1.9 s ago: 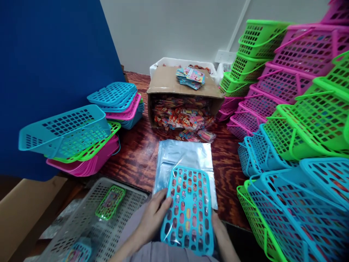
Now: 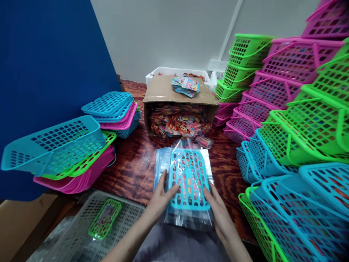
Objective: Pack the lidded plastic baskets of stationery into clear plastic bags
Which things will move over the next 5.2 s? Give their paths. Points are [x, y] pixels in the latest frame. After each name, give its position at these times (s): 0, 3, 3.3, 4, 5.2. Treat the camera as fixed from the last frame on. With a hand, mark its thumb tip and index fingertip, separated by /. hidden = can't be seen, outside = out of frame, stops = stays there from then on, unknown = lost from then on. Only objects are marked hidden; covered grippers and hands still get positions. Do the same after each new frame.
blue lidded basket of stationery: [189, 179] [189, 186] [189, 186] [189, 186] [188, 190]
clear plastic bag: [189, 185] [189, 196] [188, 207] [188, 211] [187, 206]
pink cartoon label card: hidden hidden outside [187, 259] [183, 212]
left hand: [177, 183]/[166, 169] [172, 225]/[185, 220] [170, 223]/[177, 224] [175, 221]/[179, 221] [173, 224]/[180, 223]

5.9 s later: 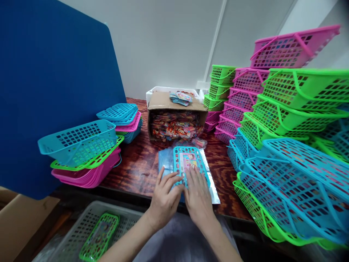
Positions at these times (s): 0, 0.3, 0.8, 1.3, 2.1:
left hand: [179, 189]/[185, 189] [178, 192]/[185, 192] [179, 195]/[181, 183] [179, 160]/[181, 170] [175, 171]/[180, 174]
right hand: [185, 185]/[186, 171] [186, 186]/[190, 168] [214, 229]/[203, 211] [203, 166]/[196, 170] [205, 168]/[196, 171]

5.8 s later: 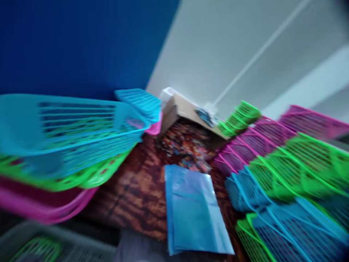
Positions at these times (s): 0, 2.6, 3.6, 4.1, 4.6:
blue lidded basket of stationery: [322, 218] outside outside outside outside
clear plastic bag: [195, 211] [190, 198] [189, 200] [189, 191] [194, 196]

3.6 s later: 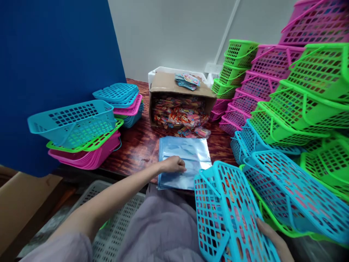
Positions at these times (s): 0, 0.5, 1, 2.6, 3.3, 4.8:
blue lidded basket of stationery: [233, 215] [203, 206] [197, 210] [193, 211] [191, 208] [192, 207]
left hand: [184, 172]/[181, 173] [181, 167]/[180, 169] [187, 163]/[185, 163] [173, 173]/[171, 174] [174, 169]/[176, 171] [173, 159]/[174, 163]
right hand: [250, 214]/[233, 204] [212, 196]/[200, 194] [206, 198]/[199, 196] [206, 196]/[196, 185] [206, 202]/[203, 199] [198, 158]/[198, 154]

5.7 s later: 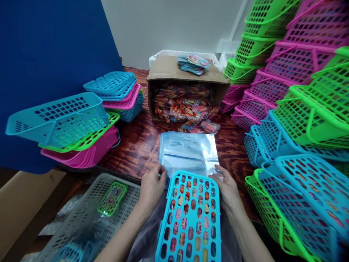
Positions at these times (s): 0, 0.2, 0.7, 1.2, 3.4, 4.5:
blue lidded basket of stationery: [191, 219] [191, 219] [191, 222] [195, 232] [195, 229] [195, 214]
left hand: [165, 171]/[165, 176] [169, 163]/[162, 162] [174, 165]/[172, 164] [181, 168]/[178, 174] [175, 188]/[173, 169] [184, 166]/[181, 171]
right hand: [209, 173]/[215, 166] [210, 179]/[221, 166] [211, 180]/[222, 172] [209, 188]/[213, 185] [222, 200]/[229, 183] [217, 187]/[214, 184]

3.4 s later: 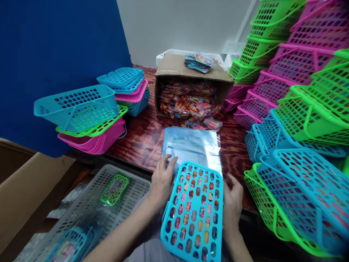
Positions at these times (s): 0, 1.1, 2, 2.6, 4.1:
blue lidded basket of stationery: [195, 210] [195, 199] [194, 196] [194, 196] [195, 200]
left hand: [178, 175]/[177, 158] [186, 157]/[184, 161] [180, 154]/[182, 159] [182, 154]/[183, 158] [177, 166]/[174, 170]
right hand: [221, 187]/[228, 174] [217, 177]/[214, 174] [221, 170]/[220, 172] [221, 169]/[220, 171] [219, 180]/[220, 176]

